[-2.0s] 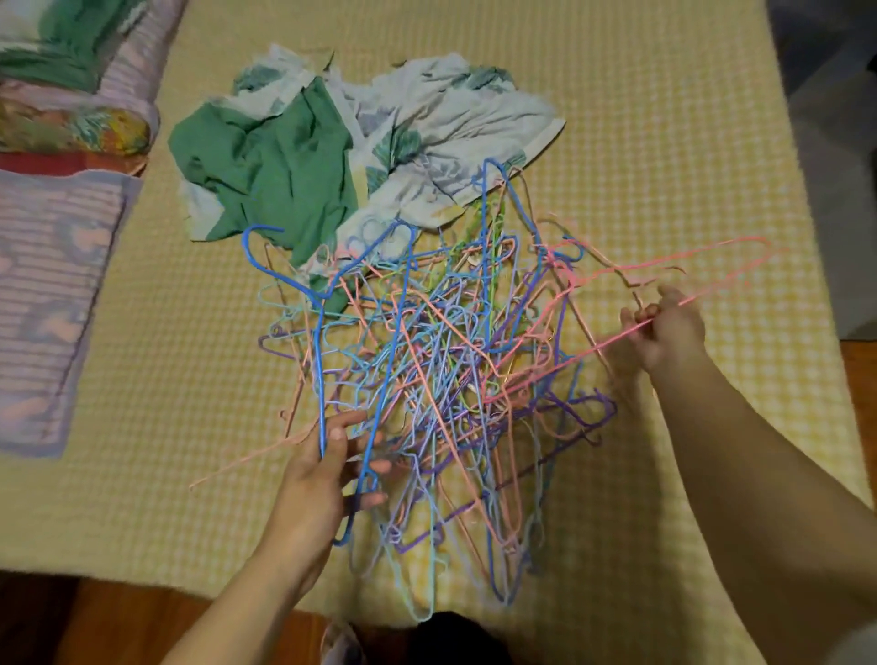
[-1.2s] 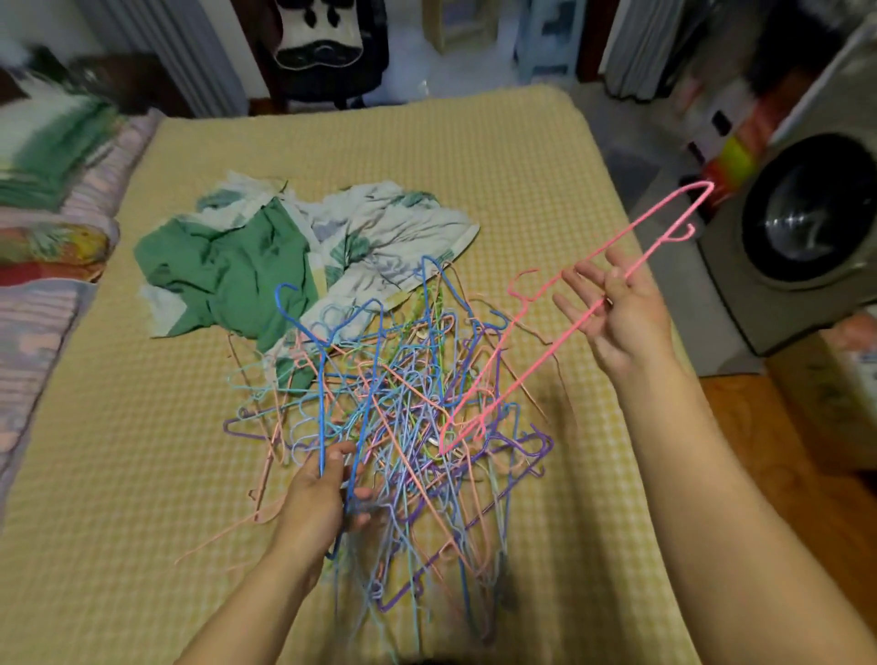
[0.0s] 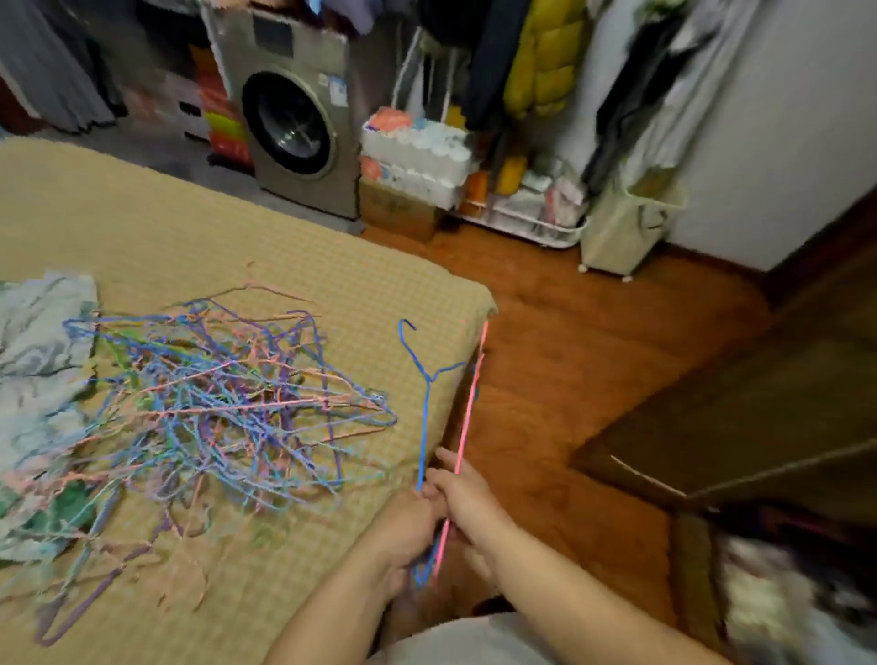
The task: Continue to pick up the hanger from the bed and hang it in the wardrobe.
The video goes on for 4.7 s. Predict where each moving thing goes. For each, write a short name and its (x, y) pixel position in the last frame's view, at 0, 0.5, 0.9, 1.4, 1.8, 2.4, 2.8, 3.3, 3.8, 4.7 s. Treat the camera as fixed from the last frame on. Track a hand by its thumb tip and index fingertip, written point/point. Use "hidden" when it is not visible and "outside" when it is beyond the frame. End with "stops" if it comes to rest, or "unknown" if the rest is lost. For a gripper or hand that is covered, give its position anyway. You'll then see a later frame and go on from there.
royal blue hanger: (433, 432) (773, 466) outside outside outside outside stops
bright pink hanger: (467, 432) outside outside outside outside outside outside outside outside outside
left hand: (458, 514)/(469, 513) (752, 519)/(760, 520) outside outside outside outside outside outside outside outside
right hand: (420, 478)/(424, 455) (864, 606)/(847, 585) outside outside outside outside outside outside outside outside

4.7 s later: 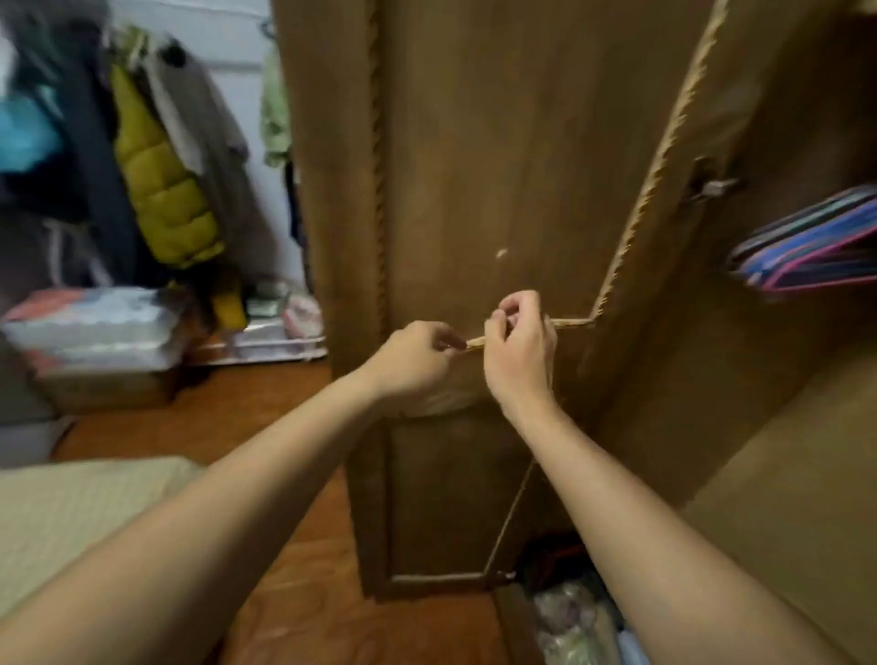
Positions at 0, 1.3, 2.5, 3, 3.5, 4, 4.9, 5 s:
pale pink hanger: hidden hidden outside hidden hidden outside (272, 621) (416, 610)
left hand: (451, 349)/(467, 347) outside outside outside outside outside (226, 625)/(262, 636) (359, 602)/(398, 623)
right hand: (501, 317)/(501, 313) outside outside outside outside outside outside outside

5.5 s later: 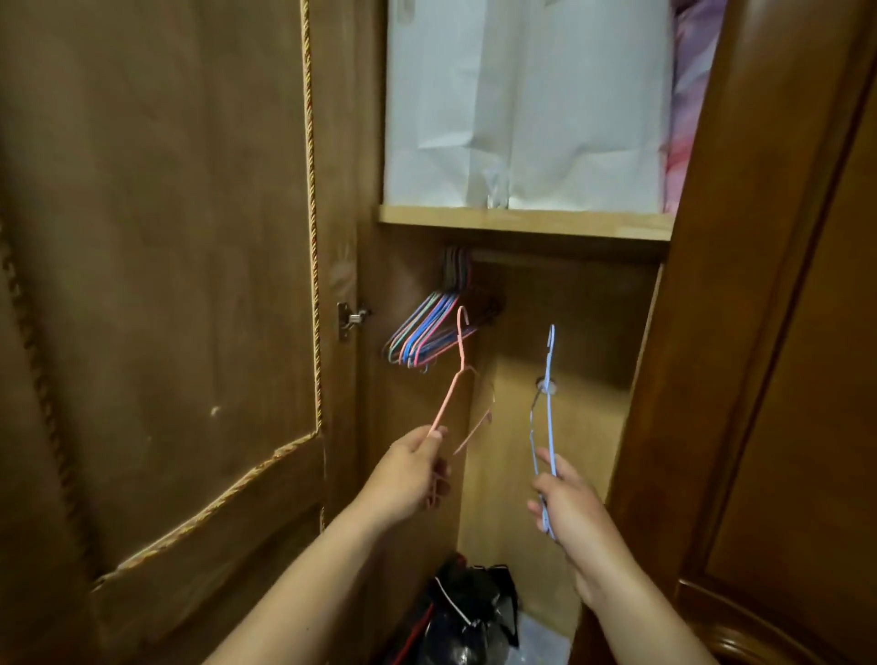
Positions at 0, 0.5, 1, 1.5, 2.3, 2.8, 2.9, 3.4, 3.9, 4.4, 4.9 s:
pale pink hanger: (459, 409) (467, 304) (450, 312) (437, 323) (437, 323) hidden hidden hidden hidden hidden hidden
pale lavender-blue hanger: (545, 432) (521, 360) (497, 344) (478, 317) (434, 322) hidden hidden hidden hidden hidden hidden
left hand: (437, 429)/(452, 430) (457, 313)/(470, 317) (450, 326)/(445, 319) (402, 348)/(410, 338) (370, 372)/(381, 367) outside outside unknown
right hand: (537, 480)/(533, 444) (505, 402)/(505, 377) (490, 378)/(490, 358) (464, 318)/(474, 320) (399, 360)/(403, 356) outside outside unknown

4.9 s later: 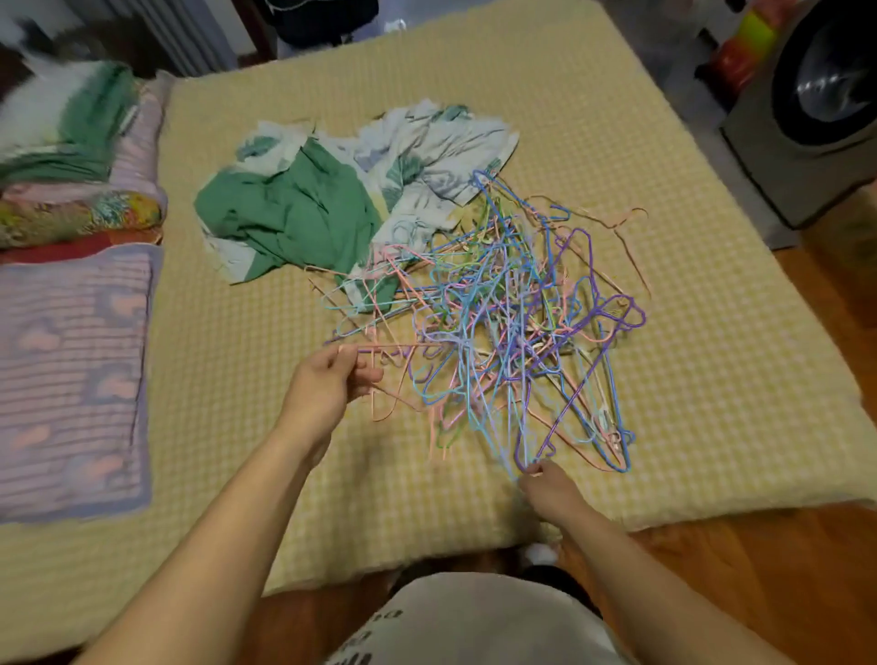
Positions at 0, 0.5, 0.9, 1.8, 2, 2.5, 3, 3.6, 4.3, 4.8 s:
peach hanger: (418, 373) (231, 424) (233, 427) (157, 444) (139, 485) (200, 534) (181, 504) (167, 467) (24, 458) (484, 355)
turquoise hanger: (500, 411) (451, 416) (431, 420) (392, 410) (392, 410) (392, 410) (438, 417) (332, 492) (291, 429) (699, 470)
left hand: (346, 348)/(364, 362) (80, 371)/(125, 394) (181, 408)/(191, 434) outside outside/(9, 599) (169, 619)/(158, 573) (195, 565)/(195, 547) (183, 532)/(190, 516) (96, 528)/(82, 488) (445, 424)/(489, 404)
right hand: (521, 483)/(527, 481) (471, 468)/(478, 458) (423, 466)/(419, 469) (260, 474)/(294, 445) (267, 472)/(270, 462) (269, 466)/(257, 481) (442, 502)/(481, 468) (354, 626)/(381, 591) (341, 469)/(311, 495) (659, 550)/(623, 551)

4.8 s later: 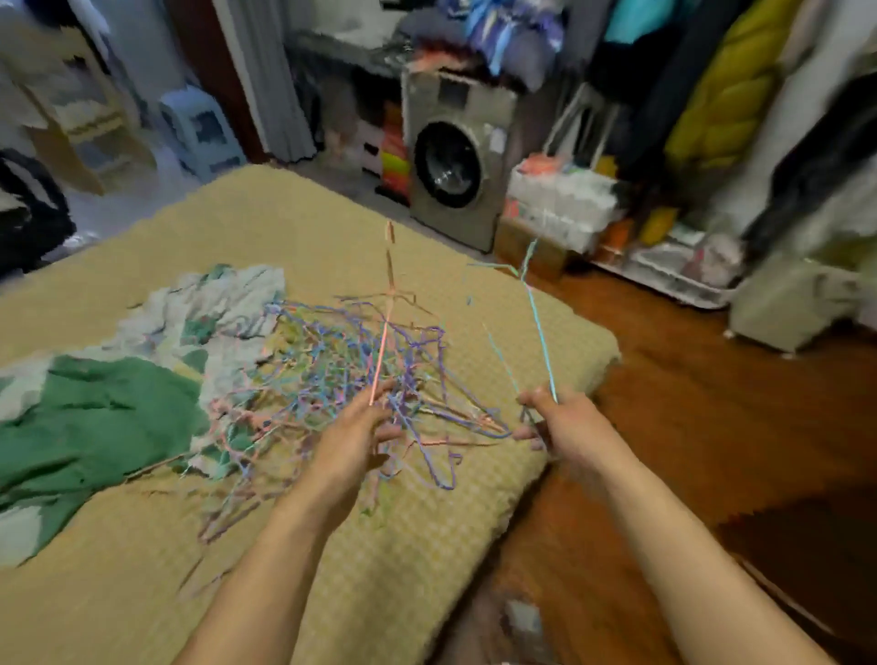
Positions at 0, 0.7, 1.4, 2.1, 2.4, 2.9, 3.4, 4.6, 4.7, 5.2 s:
peach hanger: (385, 350) outside hidden hidden hidden hidden hidden hidden hidden hidden
left hand: (388, 414)/(405, 383) outside unknown
right hand: (532, 390)/(520, 404) outside unknown

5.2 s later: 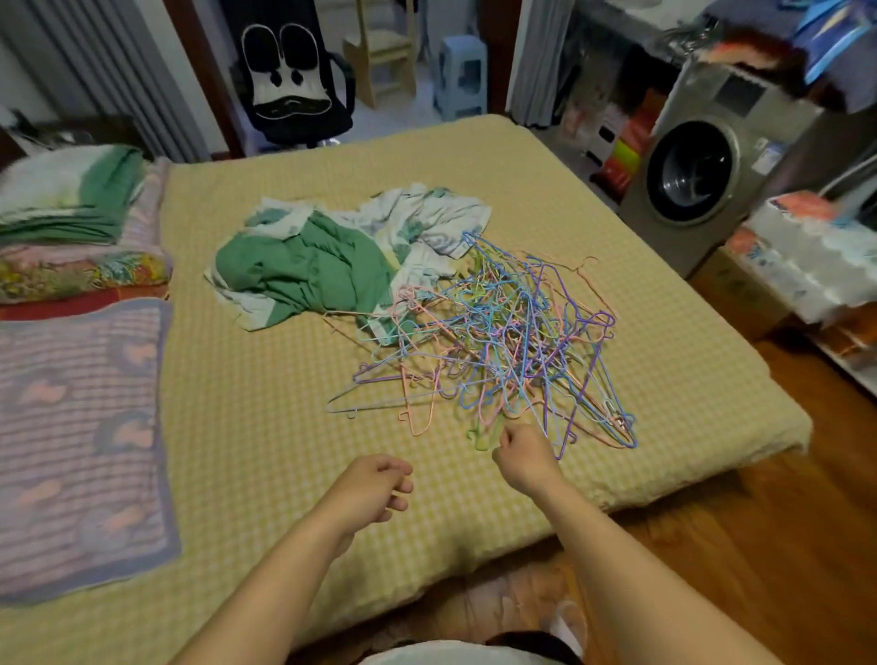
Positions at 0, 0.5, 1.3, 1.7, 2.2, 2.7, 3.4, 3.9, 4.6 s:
periwinkle hanger: hidden (530, 384) (538, 313) (412, 348) (420, 336) (446, 337) (492, 299) (523, 278) (493, 246)
sky blue hanger: hidden hidden hidden (509, 340) (534, 333) (545, 325) (581, 335) (596, 334) (611, 339)
left hand: (395, 474)/(413, 473) (457, 430)/(465, 434) (568, 328)/(573, 324) (435, 393)/(440, 385) (445, 376)/(452, 366) (469, 381)/(478, 374) (510, 322)/(515, 334) (546, 298)/(555, 294) (529, 290)/(542, 284)
right hand: (502, 454)/(510, 452) (548, 423)/(558, 437) (551, 358)/(532, 369) (511, 384)/(515, 393) (551, 378)/(549, 378) (557, 367)/(549, 365) (612, 401)/(616, 403) (641, 409)/(644, 413) (636, 415)/(631, 417)

